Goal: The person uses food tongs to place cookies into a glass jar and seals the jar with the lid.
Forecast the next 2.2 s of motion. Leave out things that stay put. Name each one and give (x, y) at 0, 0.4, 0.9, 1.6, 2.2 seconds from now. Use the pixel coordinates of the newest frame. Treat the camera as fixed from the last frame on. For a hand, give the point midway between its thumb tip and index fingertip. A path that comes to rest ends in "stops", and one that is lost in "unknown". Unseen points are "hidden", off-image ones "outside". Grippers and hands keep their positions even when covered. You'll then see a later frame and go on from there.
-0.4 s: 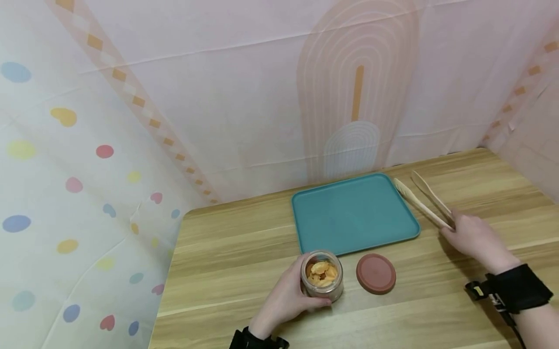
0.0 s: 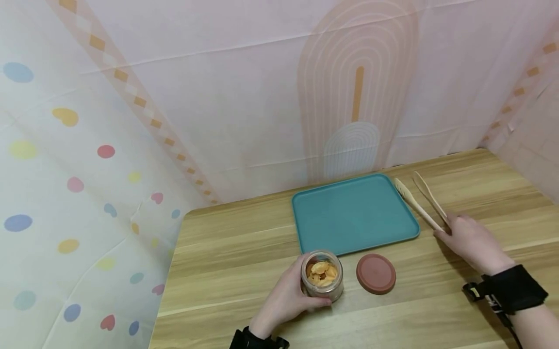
round reddish-brown jar lid: (376, 273) (376, 273) (376, 273) (373, 274) (353, 255)
right hand: (426, 232) (400, 221) (354, 264) (349, 274) (327, 255)

